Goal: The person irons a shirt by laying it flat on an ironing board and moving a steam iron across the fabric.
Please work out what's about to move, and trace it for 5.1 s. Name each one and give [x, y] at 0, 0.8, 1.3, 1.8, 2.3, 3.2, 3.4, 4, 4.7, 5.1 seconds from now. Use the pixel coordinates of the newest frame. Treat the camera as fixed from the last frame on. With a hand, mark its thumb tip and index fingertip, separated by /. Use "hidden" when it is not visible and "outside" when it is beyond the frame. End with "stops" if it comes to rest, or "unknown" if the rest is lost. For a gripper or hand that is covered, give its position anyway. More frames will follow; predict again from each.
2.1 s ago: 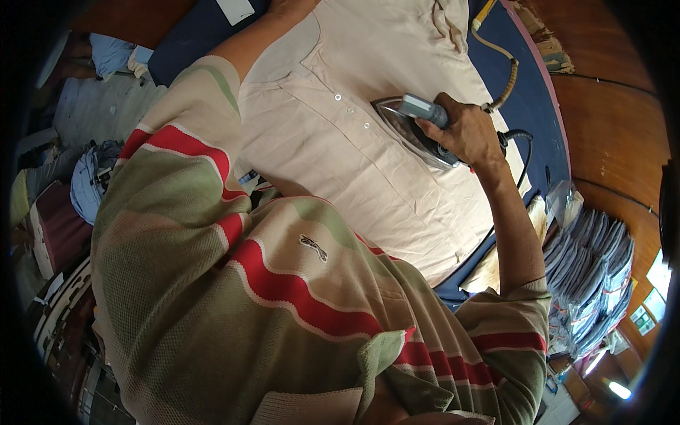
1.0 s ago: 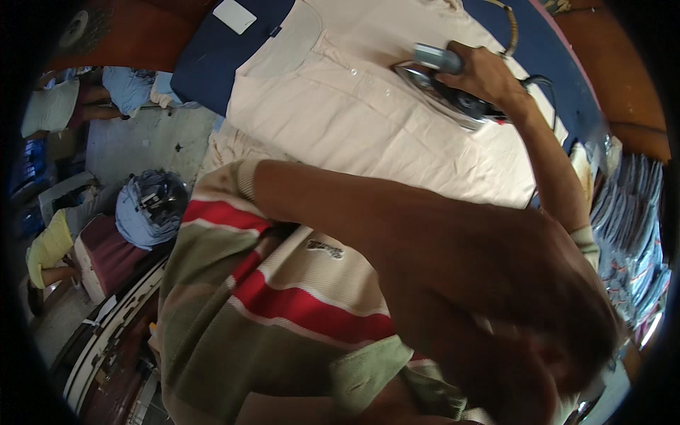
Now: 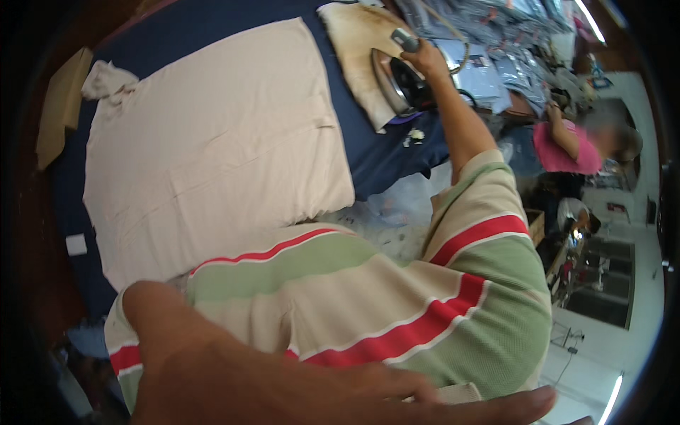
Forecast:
steam iron with grey handle: [404, 80] [402, 59] [402, 59] [402, 59] [402, 59] [400, 60] [406, 59] [261, 47] [113, 134] [94, 166]
cream buttoned shirt: [218, 154] [218, 154] [223, 161] [228, 159] [215, 152] [205, 156] [219, 141] [209, 150] [188, 168] [188, 173]
left hand: outside [153, 200]/[131, 188] [100, 134]/[85, 136] [104, 96]/[97, 95] [116, 166]/[105, 151] [96, 179]/[85, 178] [101, 154]/[97, 158] [94, 164]/[90, 165] [81, 180]/[72, 181] [106, 246]/[106, 252]
right hand: [402, 53]/[416, 43] [298, 120]/[297, 93] [301, 24]/[317, 14] [303, 8]/[310, 7] [298, 84]/[298, 57] [395, 35]/[406, 38] [405, 41]/[413, 36] [259, 34]/[258, 17] [106, 128]/[104, 110] [80, 170]/[84, 144]

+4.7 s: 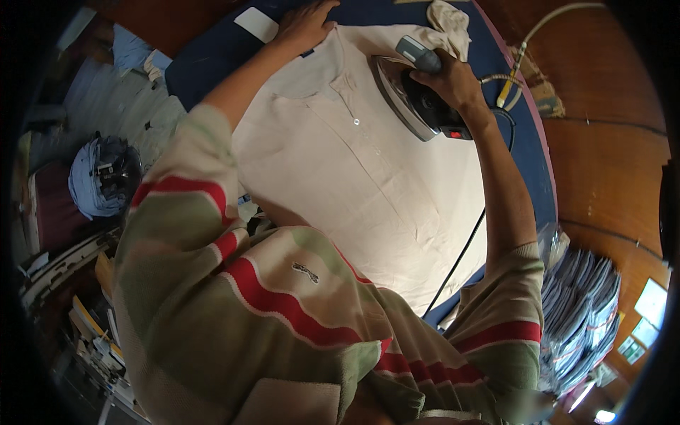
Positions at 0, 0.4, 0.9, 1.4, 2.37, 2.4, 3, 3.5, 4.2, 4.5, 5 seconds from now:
steam iron with grey handle: [416, 96] [376, 67] [377, 70] [384, 113] [397, 99] [395, 99] [386, 103] [367, 89] [394, 112] [416, 139] [439, 132]
left hand: [334, 21]/[331, 6] [256, 77]/[247, 75] [263, 73]/[253, 70] [312, 81]/[305, 71] [328, 85]/[325, 83] [328, 84]/[325, 83] [327, 86]/[321, 84] [295, 71]/[296, 61] [340, 81]/[346, 66] [352, 94]/[356, 68] [343, 77]/[344, 53]
right hand: [416, 73]/[431, 58] [361, 33]/[386, 28] [376, 38]/[398, 30] [377, 85]/[403, 83] [391, 72]/[412, 68] [392, 74]/[412, 69] [378, 82]/[399, 75] [355, 77]/[375, 62] [389, 109]/[398, 83] [416, 141]/[419, 116] [439, 105]/[456, 109]

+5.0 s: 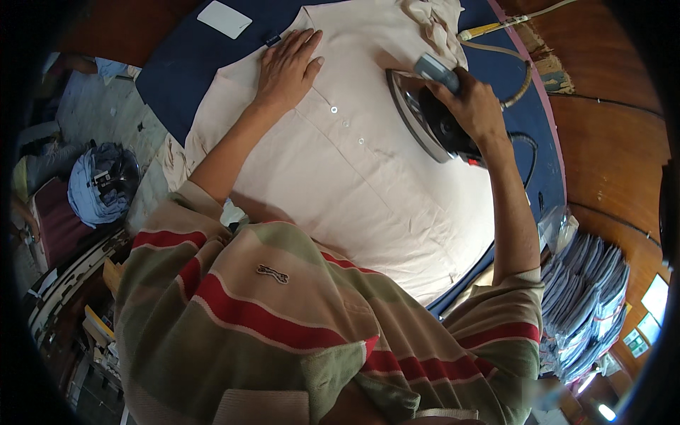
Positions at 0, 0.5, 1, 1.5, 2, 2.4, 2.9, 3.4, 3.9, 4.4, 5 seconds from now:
steam iron with grey handle: [431, 115] [391, 50] [412, 129] [453, 216] [411, 192] [392, 197] [350, 184] [352, 185] [448, 250] [483, 190] [494, 228]
left hand: [320, 60]/[319, 33] [309, 64]/[310, 42] [335, 64]/[341, 38] [337, 64]/[340, 39] unknown
right hand: [430, 83]/[451, 86] [370, 7]/[392, 2] [392, 122]/[410, 98] [462, 205]/[477, 201] [416, 169]/[438, 171] [391, 186]/[414, 180] [348, 172]/[372, 156] [352, 180]/[374, 165] [462, 247]/[475, 237] [499, 176]/[509, 166] [508, 227]/[518, 212]

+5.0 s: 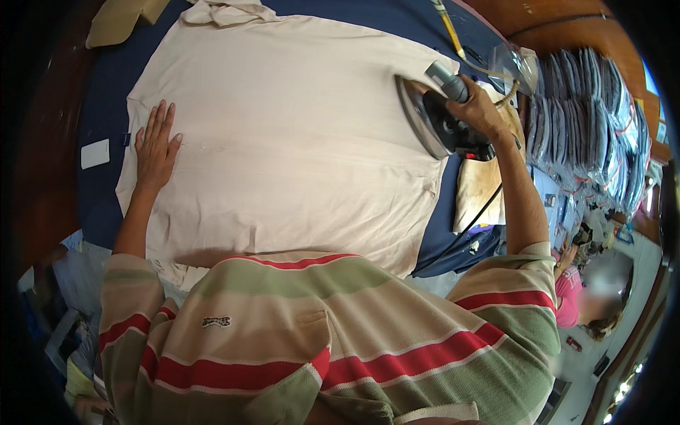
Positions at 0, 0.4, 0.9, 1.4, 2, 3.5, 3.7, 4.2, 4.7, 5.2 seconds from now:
steam iron with grey handle: [438, 115] [398, 88] [326, 46] [309, 171] [191, 192] [192, 259] [260, 269] [269, 241] [179, 192] [144, 201]
cream buttoned shirt: [289, 147] [289, 147] [289, 147] [289, 147] [289, 147] [289, 147] [289, 147] [252, 145] [237, 150] [226, 158]
left hand: [177, 134]/[172, 104] [183, 132]/[178, 102] [193, 125]/[184, 97] [172, 122]/[154, 98] [129, 161]/[127, 168] [132, 235]/[125, 229] [145, 202]/[132, 185] [126, 189]/[117, 180] [129, 175]/[127, 179] [125, 181]/[124, 186]
right hand: [449, 103]/[450, 82] [406, 76]/[400, 49] [323, 30]/[312, 10] [313, 163]/[300, 132] [164, 180]/[170, 150] [186, 254]/[174, 230] [262, 270]/[250, 241] [263, 233]/[262, 200] [168, 181]/[172, 149] [137, 194]/[137, 166]

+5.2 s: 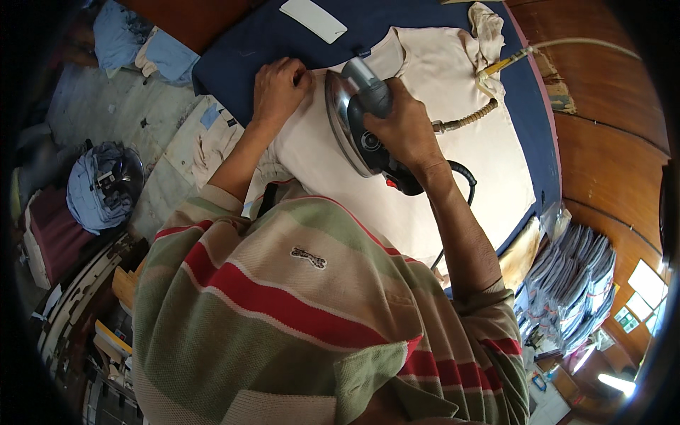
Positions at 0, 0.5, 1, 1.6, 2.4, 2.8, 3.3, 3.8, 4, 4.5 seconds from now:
steam iron with grey handle: [361, 123] [401, 163] [485, 127] [437, 78] [440, 82] [474, 111] [474, 223] [466, 191] [439, 198] [457, 215]
left hand: [307, 72]/[299, 73] [307, 71]/[299, 75] [418, 161]/[430, 153] [446, 169]/[444, 169] [442, 176]/[445, 172] [419, 139]/[429, 135] [411, 99]/[425, 75] [398, 90]/[414, 68] [395, 86]/[414, 70] [398, 83]/[414, 64]
right hand: [369, 113]/[383, 93] [415, 160]/[423, 136] [496, 107]/[506, 108] [437, 72]/[440, 51] [446, 83]/[441, 59] [484, 99]/[490, 86] [480, 220]/[490, 212] [471, 177]/[479, 172] [445, 195]/[456, 181] [469, 203]/[477, 195]

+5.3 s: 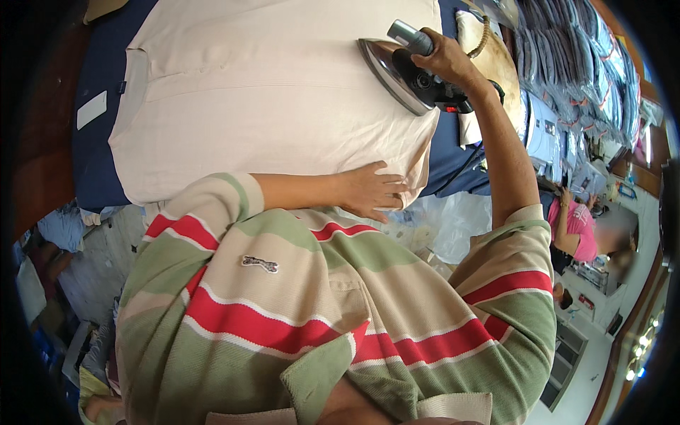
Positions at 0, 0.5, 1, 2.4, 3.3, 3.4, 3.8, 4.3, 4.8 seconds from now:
steam iron with grey handle: [408, 74] [492, 83] [503, 93] [503, 93] [503, 93] [503, 93] [503, 93] [502, 91] [449, 81]
cream buttoned shirt: [278, 96] [287, 76] [289, 79] [271, 68] [277, 67] stops
left hand: [384, 220]/[399, 202] [145, 58]/[143, 42] [146, 20]/[139, 20] [168, 10]/outside [140, 152]/[127, 151] [141, 153]/[127, 150] [234, 133]/[216, 106] [265, 175]/[259, 145] [126, 111]/[113, 123]
right hand: [414, 54]/[417, 37] [504, 64]/[506, 57] [470, 69]/[486, 55] [419, 3]/outside [425, 145]/[416, 135] [431, 151]/[425, 146] [394, 120]/[406, 97] [509, 74]/[520, 74] [453, 63]/[454, 39]

